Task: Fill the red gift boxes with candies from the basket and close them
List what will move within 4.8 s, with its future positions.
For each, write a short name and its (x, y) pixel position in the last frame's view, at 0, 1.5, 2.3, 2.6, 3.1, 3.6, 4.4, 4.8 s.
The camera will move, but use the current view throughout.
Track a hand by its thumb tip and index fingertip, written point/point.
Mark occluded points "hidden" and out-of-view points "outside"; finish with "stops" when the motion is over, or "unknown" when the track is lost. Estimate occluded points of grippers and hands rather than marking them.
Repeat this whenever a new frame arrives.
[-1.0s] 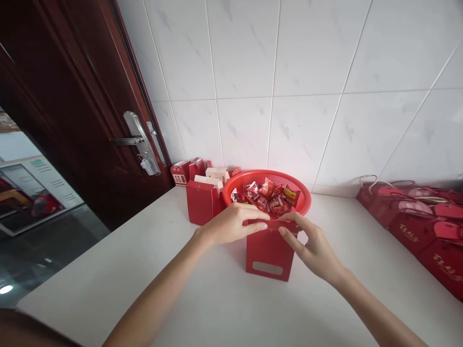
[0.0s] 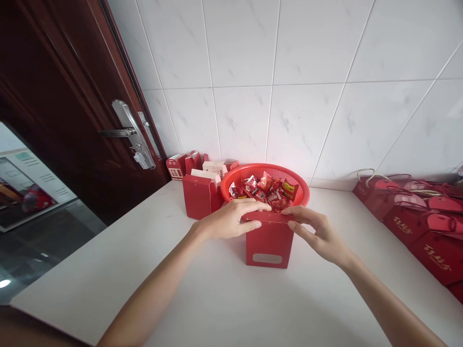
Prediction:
red gift box with oval window: (269, 240) (270, 249) stops
handful of red and white wrapped candies: hidden hidden hidden (270, 178) (281, 181) (285, 179) stops
left hand: (260, 223)/(272, 210) (265, 239)/(273, 218) (256, 174)/(252, 179) (262, 170)/(263, 183) unknown
right hand: (289, 220)/(281, 214) (291, 210)/(287, 223) (284, 201)/(279, 198) (269, 174)/(271, 176) (282, 172)/(283, 176) stops

